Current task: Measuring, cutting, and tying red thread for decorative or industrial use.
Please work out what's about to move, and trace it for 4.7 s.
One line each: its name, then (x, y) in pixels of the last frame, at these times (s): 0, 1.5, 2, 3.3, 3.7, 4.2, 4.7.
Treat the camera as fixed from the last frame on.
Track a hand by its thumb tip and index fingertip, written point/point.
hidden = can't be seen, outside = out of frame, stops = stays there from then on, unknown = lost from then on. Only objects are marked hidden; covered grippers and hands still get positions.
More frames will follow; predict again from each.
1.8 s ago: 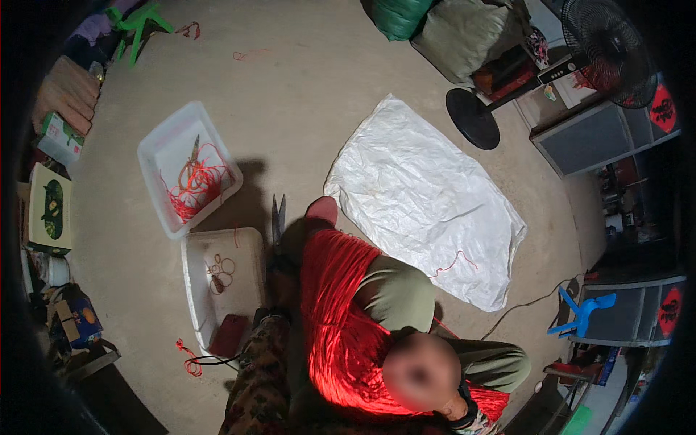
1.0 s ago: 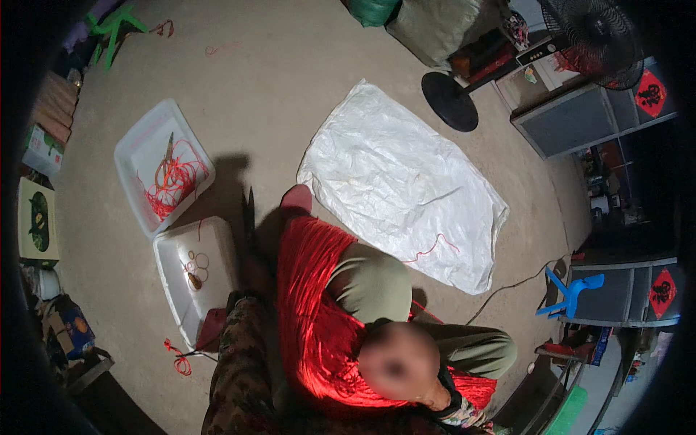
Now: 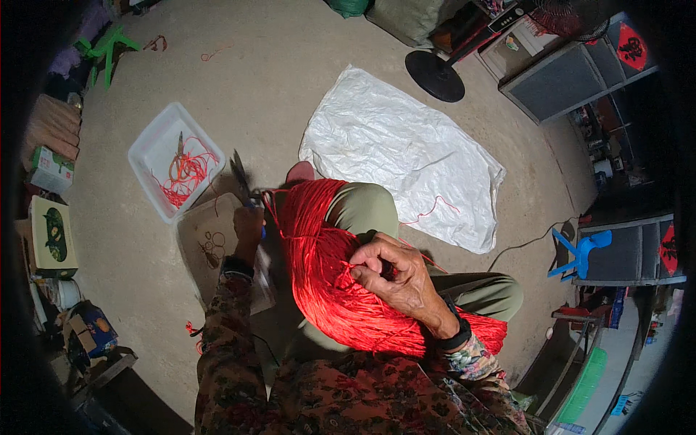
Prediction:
large black scissors with blue handle: (244, 185) (325, 194) (464, 238) (474, 295) (455, 304) (419, 332) (418, 335)
large skein of red thread: (335, 288) (378, 319) (346, 294) (386, 318) (385, 314) (370, 318) (370, 317)
left hand: (261, 214)/(257, 219) (306, 274)/(311, 257) (421, 322)/(431, 296) (342, 271)/(344, 264) (339, 260)/(340, 259) (329, 257)/(331, 259) (341, 268)/(332, 268)
right hand: (358, 273)/(359, 263) (398, 269)/(382, 247) (459, 336)/(429, 293) (470, 376)/(456, 332) (465, 380)/(449, 342) (454, 395)/(440, 377) (454, 394)/(439, 380)

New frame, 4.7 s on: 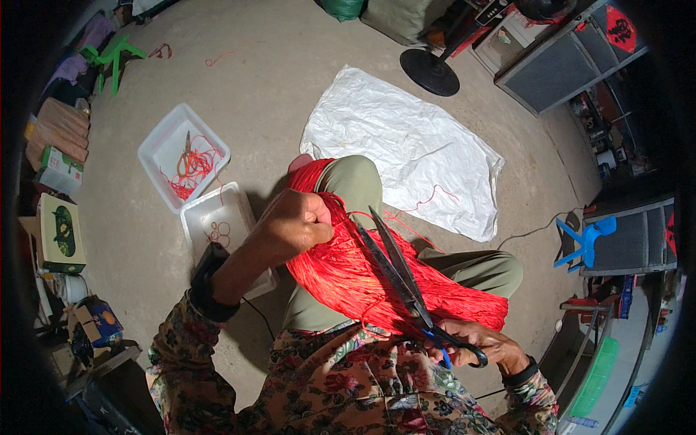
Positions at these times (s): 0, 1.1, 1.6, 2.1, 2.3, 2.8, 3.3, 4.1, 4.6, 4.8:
large black scissors with blue handle: (411, 301) (398, 303) (396, 302) (391, 297) (388, 294) (378, 280) (373, 277) (367, 272) stops
large skein of red thread: (359, 277) (350, 276) (350, 276) (351, 278) (349, 279) (347, 278) stops
right hand: (451, 362)/(437, 351) (440, 357)/(418, 347) (437, 357)/(419, 349) (429, 356)/(415, 349) (426, 351)/(410, 345) (417, 334)/(401, 332) (411, 325)/(398, 328) (407, 326)/(388, 322) (405, 330)/(382, 321) (407, 333)/(374, 309)

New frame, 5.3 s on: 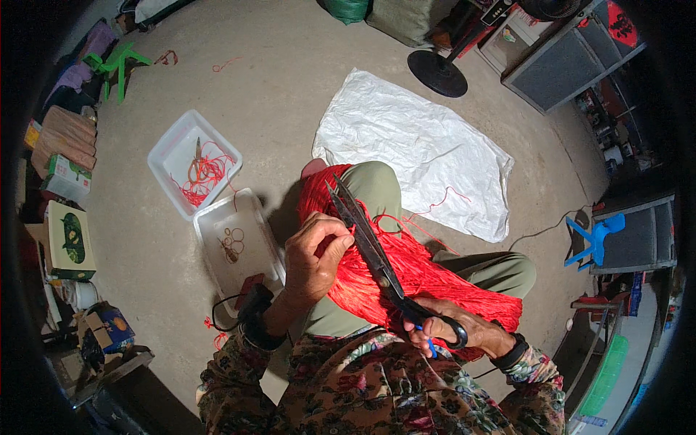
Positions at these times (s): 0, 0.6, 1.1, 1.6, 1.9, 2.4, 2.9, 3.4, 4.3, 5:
large black scissors with blue handle: (384, 277) (425, 274) (433, 260) (439, 264) (447, 235) (394, 176) (318, 180) (333, 174) (403, 142) (503, 198)
large skein of red thread: (364, 283) (382, 281) (381, 283) (380, 284) (380, 281) (374, 283) (373, 297) (378, 296) (393, 285) (406, 290)
left hand: (349, 238)/(344, 233) (322, 227)/(324, 228) (326, 215)/(325, 217) (316, 227)/(319, 226) (320, 241)/(327, 232) (326, 248)/(325, 248) (338, 253)/(338, 249) (332, 250)/(338, 249) (328, 239)/(324, 241) (300, 224)/(298, 228)
right hand: (420, 332)/(406, 328) (449, 355)/(463, 315) (462, 327)/(487, 283) (465, 332)/(488, 287) (455, 324)/(470, 283) (394, 261)/(412, 240) (348, 251)/(360, 229) (357, 248)/(364, 229) (412, 233)/(414, 212) (493, 257)/(497, 248)

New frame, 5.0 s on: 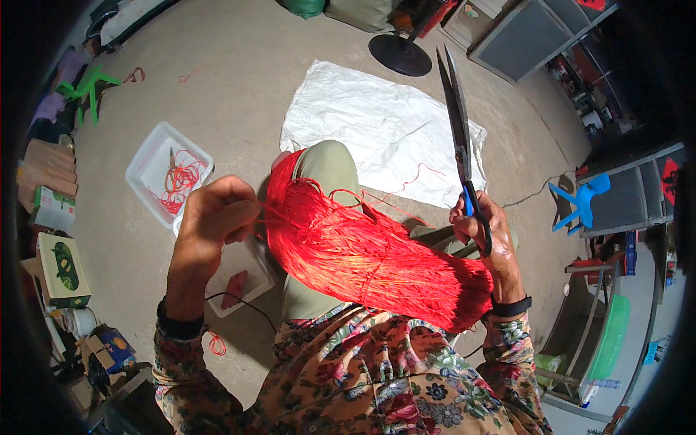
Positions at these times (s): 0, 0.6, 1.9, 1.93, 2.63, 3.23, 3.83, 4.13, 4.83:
large black scissors with blue handle: (462, 158) (459, 162) (327, 273) (321, 282) (199, 229) (204, 240) (212, 231) (217, 225) (279, 221)
large skein of red thread: (364, 259) (365, 264) (351, 245) (350, 244) (327, 228) (345, 239) (337, 231) (330, 237) (330, 237)
short scrap of red thread: hidden hidden hidden hidden hidden hidden hidden (170, 205) (141, 284)
left hand: (251, 205)/(250, 209) (190, 174)/(192, 179) (121, 175)/(124, 170) (120, 174)/(122, 169) (117, 191)/(111, 195) (136, 213)/(137, 212) (141, 214)/(137, 216) (122, 206)/(128, 210) (127, 272)/(123, 264)
right hand: (460, 219)/(464, 211) (457, 224)/(461, 215) (406, 339)/(380, 321) (397, 344)/(372, 325) (260, 319)/(261, 298) (252, 322)/(258, 306) (259, 313)/(265, 297) (254, 297)/(265, 289) (322, 312)/(315, 277)

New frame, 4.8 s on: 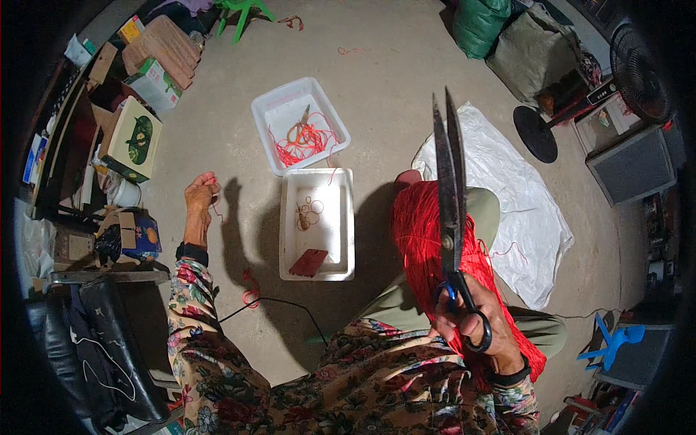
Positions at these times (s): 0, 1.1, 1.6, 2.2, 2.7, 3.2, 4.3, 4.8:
large black scissors with blue handle: (451, 239) (321, 214) (307, 207) (303, 214) (296, 213) (310, 213) (380, 226) (380, 226)
large skein of red thread: (435, 256) (435, 256) (435, 256) (459, 285) (454, 289) (459, 296) (494, 309) (503, 313)
short scrap of red thread: (215, 203) (229, 214) stops
left hand: (215, 186)/(213, 177) (334, 225)/(335, 221) (316, 209)/(314, 206) (306, 221)/(311, 222) (296, 225)/(298, 217) (307, 221)/(310, 218) (472, 271)/(485, 264) (492, 248)/(493, 247)
right hand: (459, 329)/(444, 298) (387, 316)/(385, 283) (447, 338)/(440, 316) (524, 288)/(519, 283) (492, 266)/(483, 274) (484, 264)/(479, 275) (577, 266)/(564, 267) (589, 266)/(576, 264)

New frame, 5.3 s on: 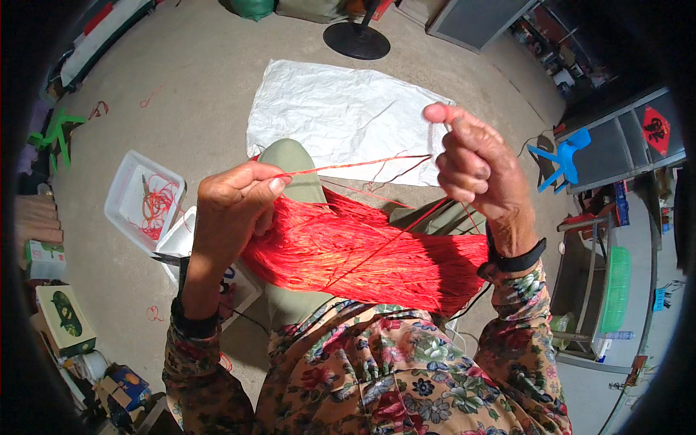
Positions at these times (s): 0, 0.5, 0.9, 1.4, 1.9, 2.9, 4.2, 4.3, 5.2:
large skein of red thread: (353, 259) (358, 256) (356, 254) (360, 253) (369, 262) (362, 261) (325, 264) (331, 262) (377, 253)
left hand: (276, 180)/(283, 183) (258, 160)/(270, 168) (210, 150)/(229, 157) (173, 139)/(196, 142) (327, 218)/(332, 221) (304, 216)/(310, 219) (270, 90)/(286, 98) (288, 122)/(310, 133) (224, 172)/(245, 180)
right hand: (466, 118)/(430, 117) (468, 95)/(442, 100) (477, 97)/(455, 98) (473, 99)/(453, 101) (474, 88)/(449, 88) (485, 88)/(465, 84) (313, 179)/(314, 210) (361, 92)/(357, 133) (571, 28)/(556, 36)

